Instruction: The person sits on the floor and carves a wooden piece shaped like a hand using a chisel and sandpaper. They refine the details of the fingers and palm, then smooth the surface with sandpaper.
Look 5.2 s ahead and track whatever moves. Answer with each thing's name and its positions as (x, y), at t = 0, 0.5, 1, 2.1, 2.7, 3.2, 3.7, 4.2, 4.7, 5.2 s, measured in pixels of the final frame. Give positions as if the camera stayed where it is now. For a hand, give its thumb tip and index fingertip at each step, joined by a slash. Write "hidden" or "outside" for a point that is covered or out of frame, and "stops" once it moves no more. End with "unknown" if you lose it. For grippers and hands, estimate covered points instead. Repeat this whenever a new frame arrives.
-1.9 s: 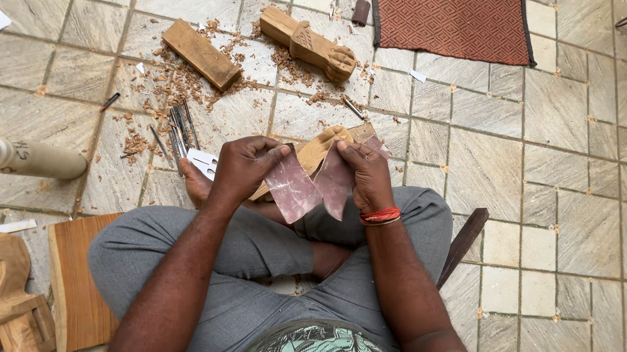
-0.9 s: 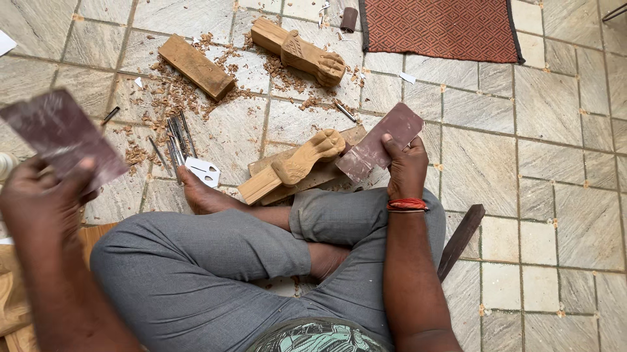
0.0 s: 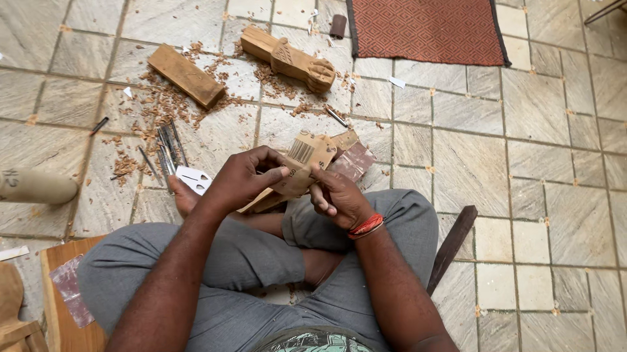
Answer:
small maroon sandpaper piece: (305, 164) (290, 177) (300, 174) (297, 158) (297, 161) (287, 159) (294, 162) (290, 155) (297, 152) (298, 167)
carved wooden paw piece: (266, 196) (266, 196) (266, 196) (250, 166) (227, 160) (229, 160) (231, 164) (236, 160) (245, 158) (251, 160)
left hand: (287, 173)/(283, 165) (274, 159)/(278, 162) (288, 170)/(286, 159) (280, 188)/(266, 164) (267, 178)/(262, 162) (269, 186)/(259, 160) (269, 186)/(258, 158) (268, 185)/(257, 157) (268, 182)/(257, 158) (269, 184)/(257, 162)
right hand: (316, 165)/(312, 185) (307, 174)/(296, 163) (308, 175)/(307, 165) (300, 166)/(293, 155) (313, 177)/(293, 160) (299, 170)/(283, 158) (311, 175)/(288, 164) (309, 172)/(288, 157) (308, 172)/(294, 150) (306, 179)/(296, 164)

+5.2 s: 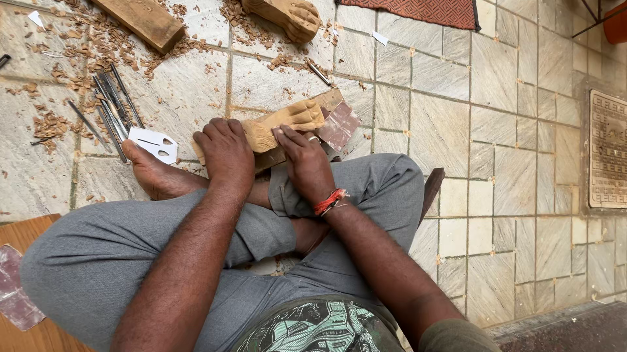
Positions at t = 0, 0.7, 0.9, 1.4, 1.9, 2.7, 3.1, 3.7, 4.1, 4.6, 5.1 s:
small maroon sandpaper piece: (278, 133) (286, 136) (262, 119) (375, 85) (371, 90) (309, 118) (323, 118) (303, 122) (303, 136) (290, 136) (289, 139)
carved wooden paw piece: (260, 132) (263, 134) (258, 134) (214, 51) (211, 43) (250, 126) (259, 131) (255, 99) (252, 103) (260, 115) (259, 115)
left hand: (238, 153)/(222, 127) (239, 155)/(225, 125) (240, 154)/(226, 127) (190, 53)/(192, 39) (197, 56)/(209, 34) (215, 134)/(223, 108) (270, 180)/(256, 128) (241, 127)/(261, 87) (248, 119)/(264, 97) (269, 100)/(255, 84) (268, 99)/(256, 85)
right hand: (287, 148)/(276, 130) (303, 151)/(279, 134) (273, 137)/(260, 117) (381, 93)/(385, 79) (376, 96)/(379, 82) (310, 122)/(307, 125) (326, 114)/(328, 119) (309, 118)/(307, 121) (308, 131)/(306, 127) (292, 140)/(288, 128) (293, 144)/(283, 135)

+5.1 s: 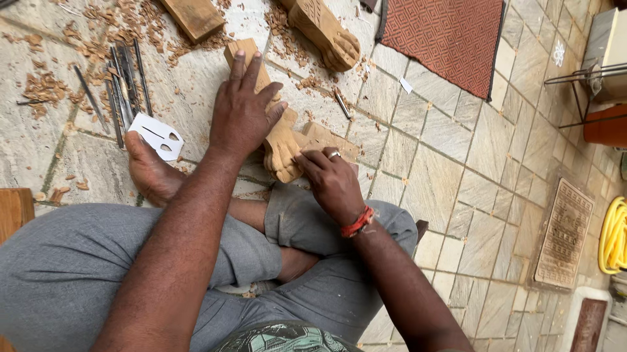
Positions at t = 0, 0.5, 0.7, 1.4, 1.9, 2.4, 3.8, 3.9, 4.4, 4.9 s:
carved wooden paw piece: (270, 119) (273, 121) (273, 124) (273, 126) (275, 126) (275, 129) (272, 129) (273, 132) (272, 131) (268, 130)
right hand: (302, 166)/(294, 152) (299, 167)/(292, 154) (298, 176)/(290, 158) (300, 176)/(294, 163) (318, 162)/(315, 153) (294, 158)/(304, 164) (298, 159)/(303, 161) (298, 164)/(302, 166) (296, 157)/(308, 162) (294, 171)/(303, 173)

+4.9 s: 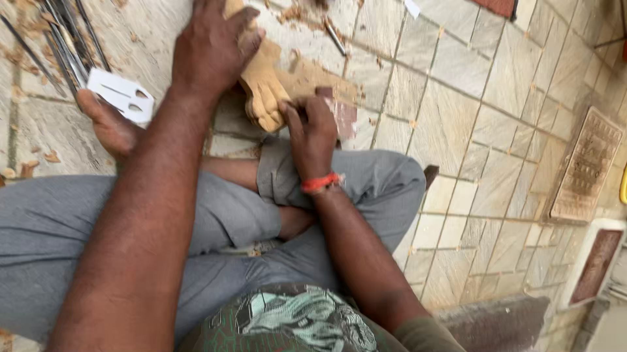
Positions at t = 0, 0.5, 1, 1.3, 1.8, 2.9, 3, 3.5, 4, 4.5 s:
small maroon sandpaper piece: (293, 108) (296, 116) (297, 107) (295, 95) (299, 101) (282, 79) (287, 94) (280, 74) (282, 104) (266, 118)
carved wooden paw piece: (253, 66) (252, 59) (249, 53) (249, 55) (244, 58) (253, 59) (248, 58) (251, 50) (250, 61) (244, 59)
left hand: (260, 38)/(249, 18) (258, 31)/(244, 6) (249, 25)/(235, 0) (249, 29)/(234, 0) (248, 26)/(231, 4) (262, 31)/(244, 5) (256, 35)/(248, 15) (260, 38)/(251, 18) (255, 31)/(243, 10) (251, 27)/(237, 4)
right hand: (286, 116)/(296, 117) (285, 111)/(295, 114) (294, 107)/(293, 108) (295, 95)/(294, 98) (291, 100)/(297, 104) (275, 79)/(286, 89) (275, 84)/(285, 92) (273, 76)/(290, 83) (282, 106)/(287, 107) (265, 110)/(266, 104)

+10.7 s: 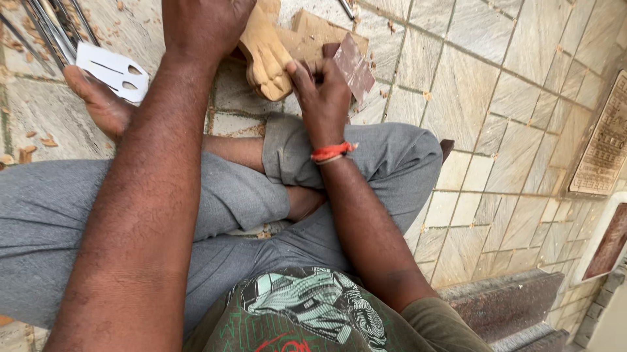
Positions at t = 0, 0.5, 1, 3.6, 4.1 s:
small maroon sandpaper piece: (305, 70) (325, 93) (298, 80) (226, 43) (205, 19)
carved wooden paw piece: hidden (240, 14) outside hidden hidden
right hand: (292, 67)/(305, 82) (334, 61)/(323, 68) (295, 82)/(301, 74) (228, 49)/(218, 35) (222, 37)/(210, 22)

